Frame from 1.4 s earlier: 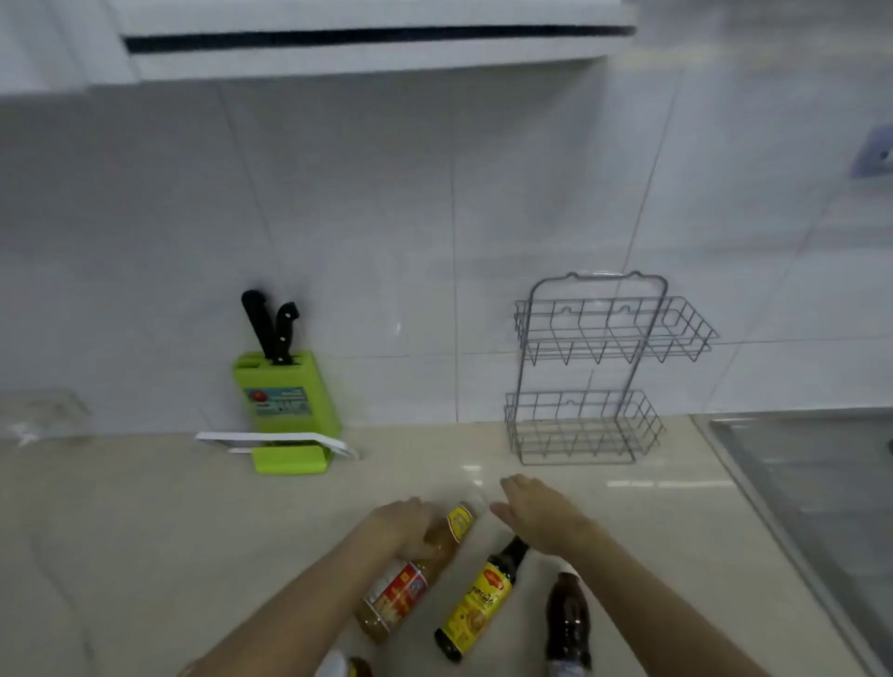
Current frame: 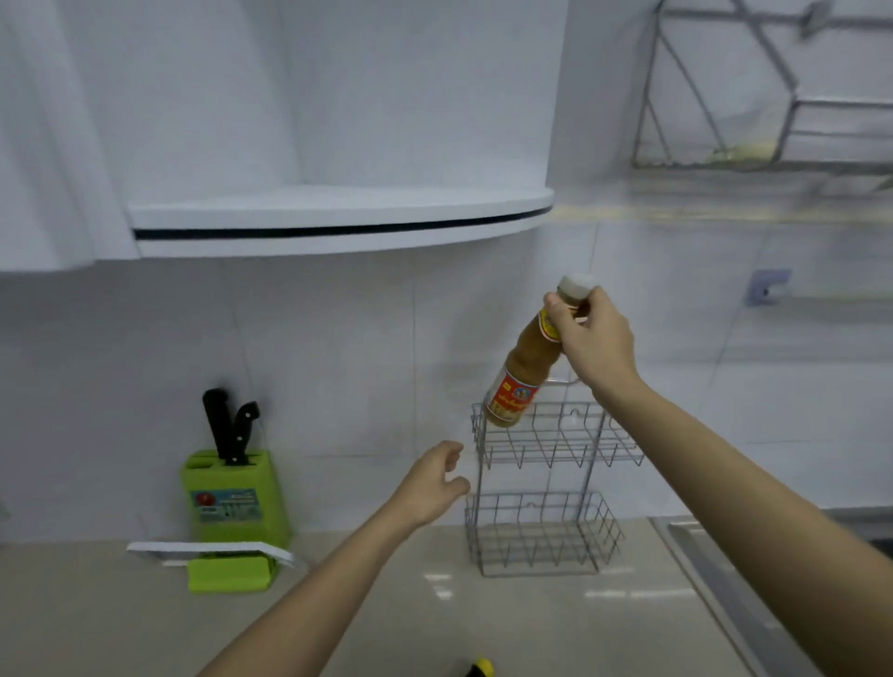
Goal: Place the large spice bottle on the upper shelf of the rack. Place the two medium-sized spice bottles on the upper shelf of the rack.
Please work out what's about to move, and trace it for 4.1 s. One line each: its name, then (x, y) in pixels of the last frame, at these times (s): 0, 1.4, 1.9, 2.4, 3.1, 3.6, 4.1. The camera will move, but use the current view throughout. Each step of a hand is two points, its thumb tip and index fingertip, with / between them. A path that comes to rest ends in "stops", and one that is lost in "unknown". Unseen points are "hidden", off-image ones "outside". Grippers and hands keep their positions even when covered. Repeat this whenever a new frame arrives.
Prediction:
large tan sauce bottle with red label: (533, 355) (503, 398) stops
Maggi bottle with yellow cap: (469, 674) (469, 674) (469, 674) outside outside (549, 444) (575, 386)
brown fish sauce bottle with white cap: outside outside outside outside outside (624, 432) (611, 378)
left hand: (466, 484)/(459, 446) (488, 509)/(469, 457) (469, 670)/(457, 639) (483, 676)/(486, 628) (490, 572)/(490, 542) (541, 359)/(536, 337) (566, 347)/(559, 335)
right hand: (553, 293)/(565, 303) (532, 354)/(530, 361) (522, 655)/outside (512, 675)/outside (533, 582)/(556, 596) (624, 330)/(649, 352) (607, 313)/(631, 325)

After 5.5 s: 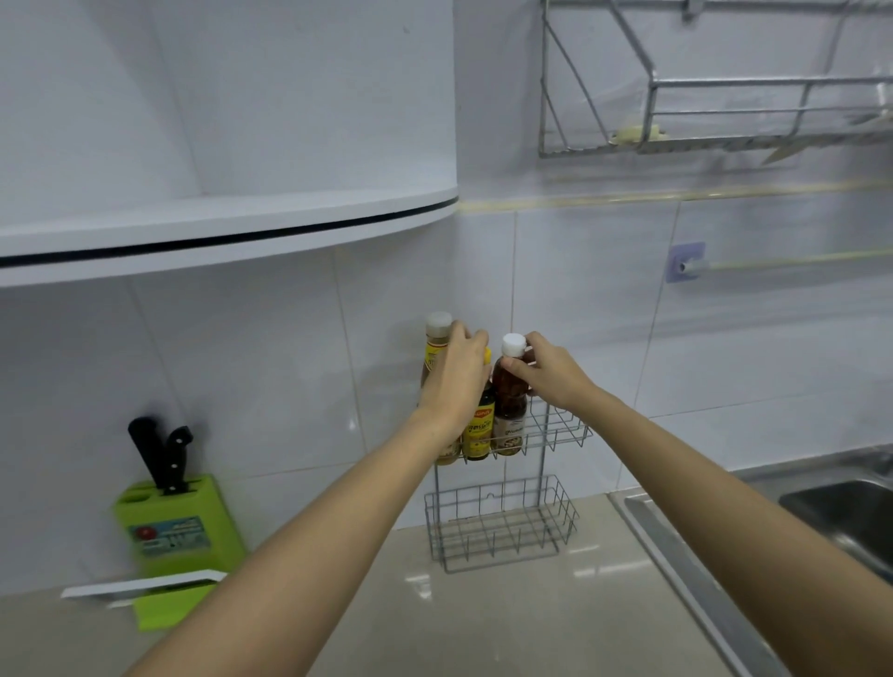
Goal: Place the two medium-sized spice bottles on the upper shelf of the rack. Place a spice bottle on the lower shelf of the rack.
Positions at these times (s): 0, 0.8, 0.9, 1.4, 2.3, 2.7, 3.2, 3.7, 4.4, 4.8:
red sauce bottle with gold cap and black label: hidden outside outside outside outside (261, 665) (371, 654) (409, 637) (434, 621) (481, 527)
left hand: (487, 364)/(483, 360) (351, 591)/(345, 585) (330, 638)/(323, 634) outside outside (305, 632)/(293, 632) (419, 623)/(418, 617) (448, 580)/(447, 589) (470, 605)/(472, 566) (420, 596)/(413, 582)
right hand: (504, 359)/(517, 357) (446, 531)/(459, 535) (412, 587)/(426, 590) outside outside/(97, 648) (263, 589)/(233, 538) (379, 573)/(400, 535) (427, 510)/(437, 512) (421, 540)/(454, 527) (503, 478)/(525, 496)

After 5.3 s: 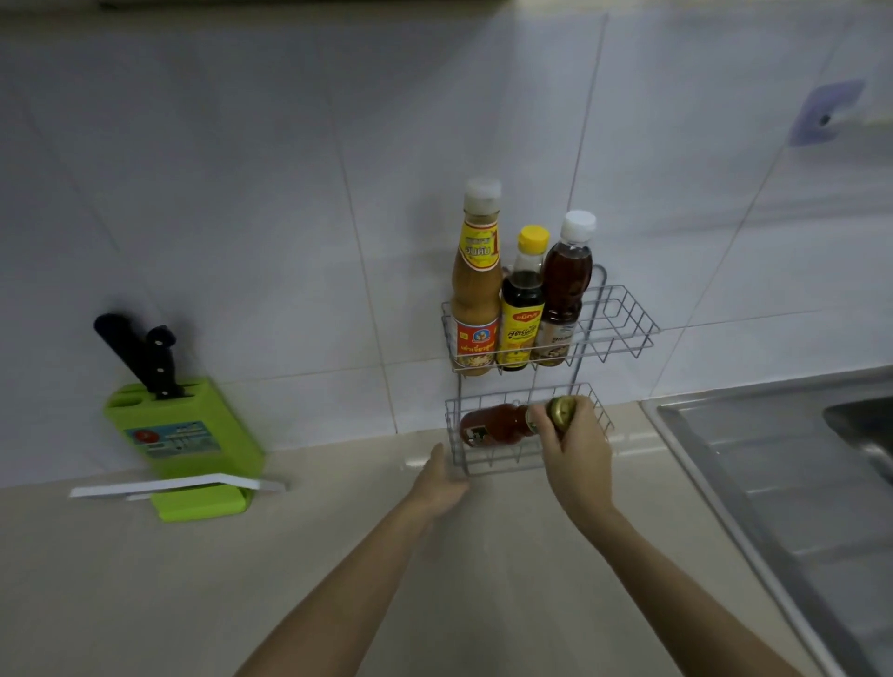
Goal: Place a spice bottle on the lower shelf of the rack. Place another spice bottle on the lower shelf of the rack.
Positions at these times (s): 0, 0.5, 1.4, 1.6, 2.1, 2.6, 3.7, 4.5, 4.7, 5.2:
red sauce bottle with gold cap and black label: (513, 422) (484, 412) (471, 421) stops
left hand: (470, 483)/(439, 443) (479, 482)/(464, 435) (479, 485)/(467, 440) (476, 484)/(469, 443) (478, 482)/(468, 447) (476, 484)/(465, 442) outside outside outside outside
right hand: (537, 409)/(556, 420) (479, 398)/(493, 388) (466, 407)/(476, 393) (467, 402)/(475, 387) (470, 402)/(477, 385) (467, 409)/(481, 383) outside outside outside outside/(288, 618)

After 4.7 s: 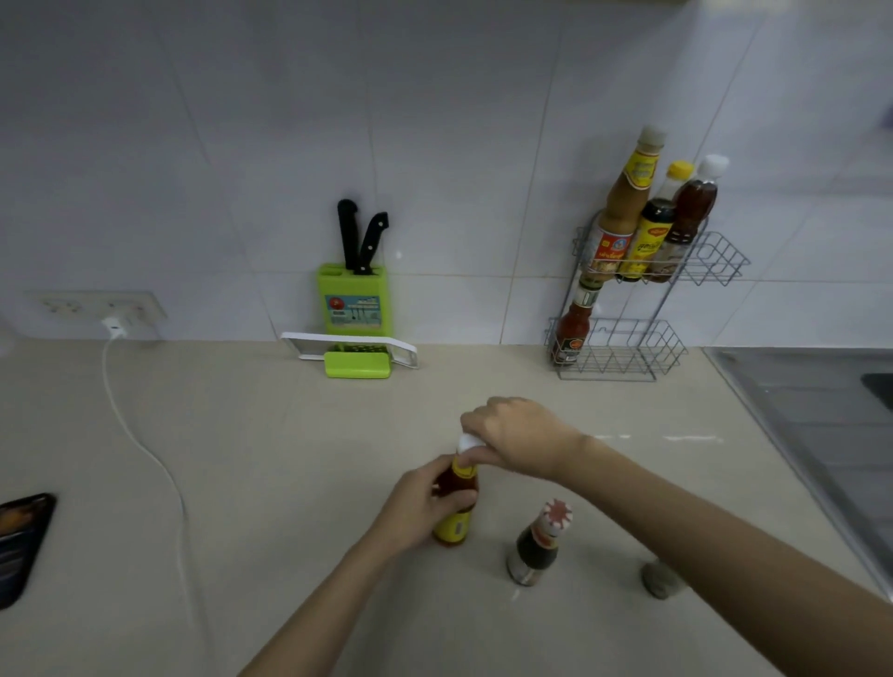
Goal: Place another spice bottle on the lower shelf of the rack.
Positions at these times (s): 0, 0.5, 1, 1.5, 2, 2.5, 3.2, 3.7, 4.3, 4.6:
small chili sauce bottle with yellow label and white cap: (456, 494) (489, 452) (518, 437) (547, 384) (603, 361) (630, 342) (641, 315) (616, 323) (609, 325) (606, 327)
left hand: (474, 493)/(474, 464) (508, 441)/(503, 423) (542, 417)/(533, 402) (557, 399)/(550, 370) (610, 393)/(614, 363) (607, 369)/(611, 365) (589, 354)/(583, 350) (593, 355)/(586, 337) (587, 366)/(569, 339) (587, 369)/(567, 340)
right hand: (454, 452)/(474, 431) (470, 389)/(509, 380) (513, 358)/(555, 367) (537, 318)/(573, 317) (608, 297)/(600, 290) (648, 284)/(652, 288) (674, 293)/(678, 302) (626, 304)/(633, 300) (613, 306)/(618, 298) (609, 311)/(617, 302)

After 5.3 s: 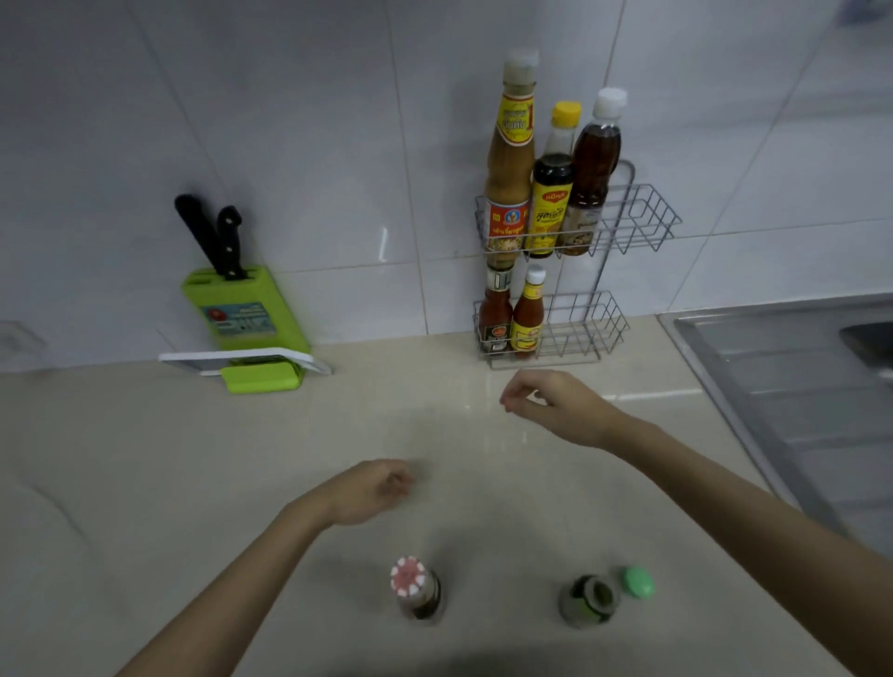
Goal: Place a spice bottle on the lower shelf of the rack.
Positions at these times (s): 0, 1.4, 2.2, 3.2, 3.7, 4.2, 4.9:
dark sauce bottle with red and white cap: (417, 589) (442, 495) (442, 495) (573, 325) (592, 286) (560, 309) (558, 311)
left hand: (390, 498)/(409, 483) (478, 475)/(474, 488) (485, 471)/(469, 489) (493, 386)/(480, 368) (497, 361)/(467, 335) (504, 364)/(492, 327) (504, 368)/(492, 328)
right hand: (508, 399)/(504, 403) (433, 447)/(465, 410) (441, 402)/(479, 404) (586, 276)/(597, 288) (617, 262)/(623, 267) (561, 279)/(576, 285) (555, 290)/(571, 295)

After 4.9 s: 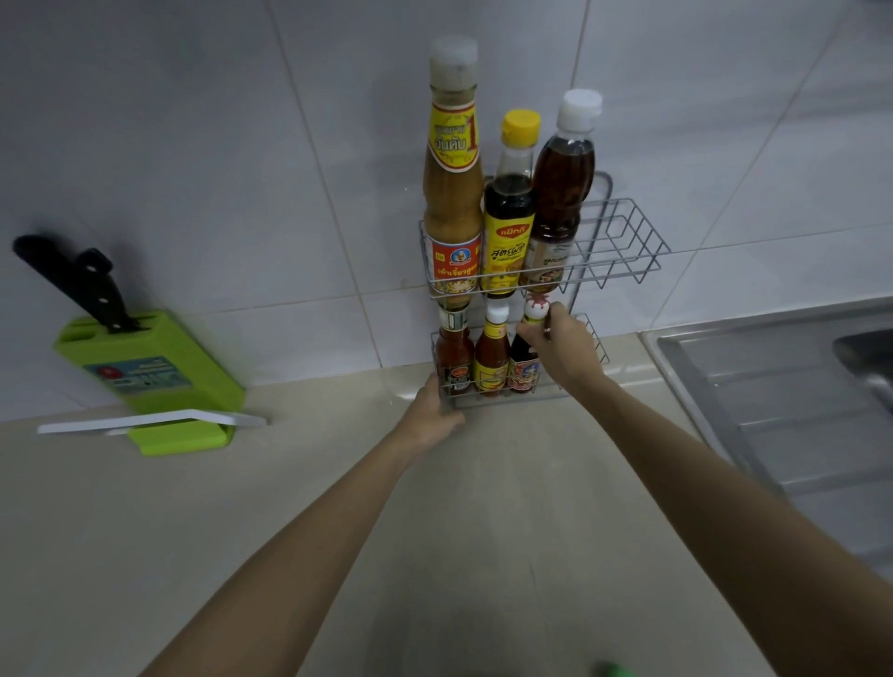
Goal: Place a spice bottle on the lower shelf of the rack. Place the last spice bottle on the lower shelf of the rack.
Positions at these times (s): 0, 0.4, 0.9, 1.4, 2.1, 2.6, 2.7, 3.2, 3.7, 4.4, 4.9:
small dark bottle with green label: outside outside outside outside (510, 649) (505, 673) (510, 661) (488, 629) (496, 631) (536, 646) (523, 608)
green bottle cap: (618, 671) (618, 671) (618, 671) outside (538, 620) (531, 614) (529, 594) (500, 579) (509, 563) (515, 533) (520, 511)
left hand: (466, 419)/(452, 368) (457, 436)/(441, 392) (486, 653)/(503, 623) outside outside/(515, 625) outside/(513, 643) outside/(517, 638) (506, 666)/(492, 606) (511, 663)/(499, 610) outside/(539, 641) (522, 619)/(538, 601)
right hand: (522, 325)/(542, 328) (542, 355)/(560, 335) (605, 649)/(609, 624) outside/(599, 675) (538, 671)/(520, 620) (502, 665)/(530, 619) (497, 667)/(519, 595) (488, 620)/(510, 561) (503, 600)/(491, 556) (544, 549)/(551, 544) (529, 544)/(517, 529)

